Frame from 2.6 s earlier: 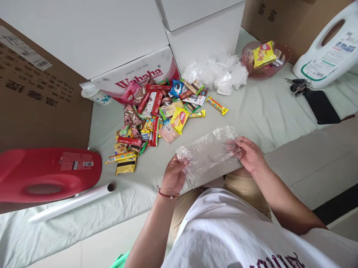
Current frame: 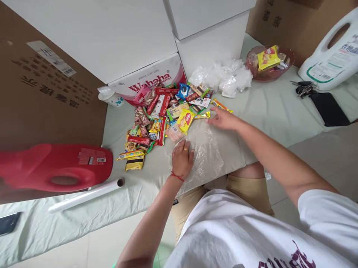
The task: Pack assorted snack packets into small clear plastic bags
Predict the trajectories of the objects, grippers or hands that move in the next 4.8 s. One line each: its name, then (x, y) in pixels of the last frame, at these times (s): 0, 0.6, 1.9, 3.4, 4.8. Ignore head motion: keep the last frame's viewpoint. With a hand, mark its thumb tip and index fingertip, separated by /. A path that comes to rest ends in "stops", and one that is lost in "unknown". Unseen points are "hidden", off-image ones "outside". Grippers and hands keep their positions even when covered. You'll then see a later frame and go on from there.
clear plastic film sheet: (200, 153) (210, 152) (212, 153) (210, 149) (211, 149)
green-edged cracker packet: (177, 111) (177, 111) (177, 111) (176, 93) (203, 152)
yellow Nabati wafer packet: (186, 120) (186, 120) (182, 124) (203, 103) (203, 103)
left hand: (195, 152)/(196, 145) (184, 153)/(183, 143) (183, 158)/(184, 147) (188, 159)/(183, 146) (188, 159)/(183, 145)
right hand: (207, 123)/(206, 111) (225, 132)/(222, 123) (187, 123)/(178, 121) (177, 101)/(177, 89) (200, 88)/(202, 91)

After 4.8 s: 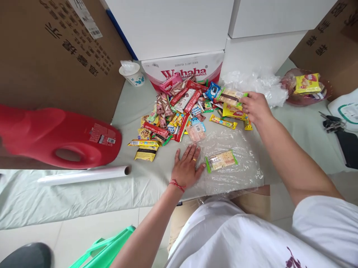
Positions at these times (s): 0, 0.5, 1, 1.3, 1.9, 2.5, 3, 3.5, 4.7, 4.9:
clear plastic film sheet: (230, 160) (229, 161) (226, 163) (227, 166) (224, 161) (220, 163) (221, 163) (222, 164) (224, 163) (223, 161)
green-edged cracker packet with dark stripe: (232, 98) (221, 159) (216, 162) (217, 164) (225, 163) stops
left hand: (204, 163)/(201, 148) (204, 164)/(200, 148) (203, 163)/(200, 148) (203, 163)/(200, 148) (194, 178)/(206, 173) (188, 183)/(195, 171) (202, 186)/(202, 176) (204, 193)/(204, 174) (199, 177)/(202, 178) (192, 168)/(194, 172)
right hand: (238, 96)/(236, 98) (231, 153)/(229, 145) (222, 168)/(215, 155) (222, 169)/(216, 156) (247, 190)/(240, 180) (241, 151)/(237, 153) (239, 149)/(237, 150) (240, 148)/(239, 149) (243, 150)/(241, 150) (243, 149)/(241, 148)

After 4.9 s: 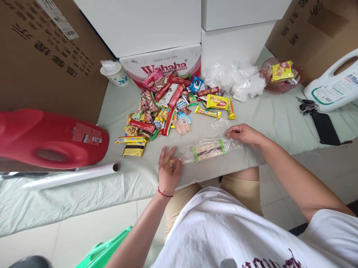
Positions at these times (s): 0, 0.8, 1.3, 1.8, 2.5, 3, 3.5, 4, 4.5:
clear plastic film sheet: (208, 150) (213, 148) (209, 149) (210, 153) (206, 149) (205, 145) stops
left hand: (179, 159)/(182, 163) (200, 163)/(207, 160) (188, 154)/(184, 149) (179, 162)/(186, 153) (194, 169)/(192, 156) (176, 152)/(177, 154) (181, 152)/(178, 159) (179, 157)/(175, 160) (206, 161)/(210, 155)
right hand: (226, 136)/(225, 137) (224, 126)/(220, 126) (224, 150)/(218, 152) (217, 162)/(209, 161) (212, 142)/(211, 145) (212, 139)/(211, 142) (212, 139)/(212, 142) (212, 140)/(210, 143) (211, 142)/(210, 144)

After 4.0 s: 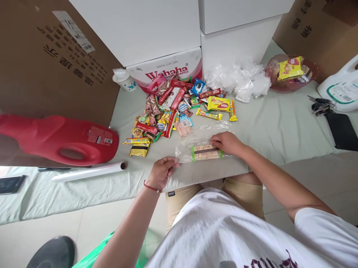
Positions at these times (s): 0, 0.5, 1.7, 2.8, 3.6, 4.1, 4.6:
clear plastic film sheet: (202, 147) (203, 149) (200, 146) (208, 155) (201, 157) (211, 151) (208, 151)
green-edged cracker packet with dark stripe: (207, 152) (209, 154) (211, 155) (208, 154) (201, 157) (206, 152) (207, 152)
left hand: (178, 159)/(176, 161) (204, 164)/(208, 158) (202, 162)/(205, 153) (197, 162)/(198, 167) (181, 161)/(176, 165) (203, 158)/(203, 156) (203, 158)/(206, 153)
right hand: (212, 143)/(211, 145) (211, 145)/(211, 147) (181, 122)/(184, 124) (209, 165)/(196, 161) (206, 172)/(199, 170) (221, 138)/(221, 131) (221, 147)/(224, 150)

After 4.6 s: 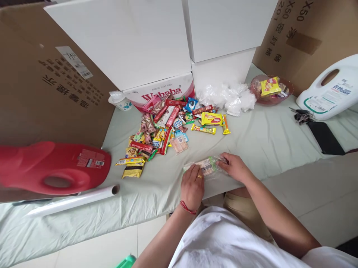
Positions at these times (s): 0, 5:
left hand: (200, 174)/(203, 168) (169, 195)/(168, 187)

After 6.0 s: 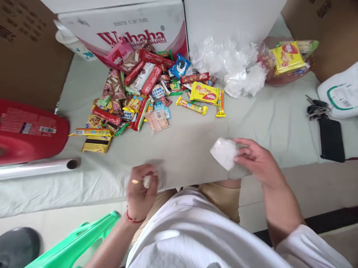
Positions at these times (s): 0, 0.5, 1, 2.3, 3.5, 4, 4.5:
clear plastic film sheet: (225, 153) (174, 154) (179, 160) (198, 162) (186, 175) (191, 174) (191, 174)
left hand: (156, 174)/(156, 171) (178, 159)/(177, 157) (175, 162)/(179, 163) (184, 161)/(182, 163) (182, 175)/(178, 176) (166, 165)/(164, 163) (167, 156)/(163, 162)
right hand: (235, 161)/(233, 146) (189, 162)/(192, 157) (182, 163)/(185, 161) (215, 157)/(213, 159) (198, 165)/(199, 160) (223, 163)/(218, 155) (217, 172)/(215, 159)

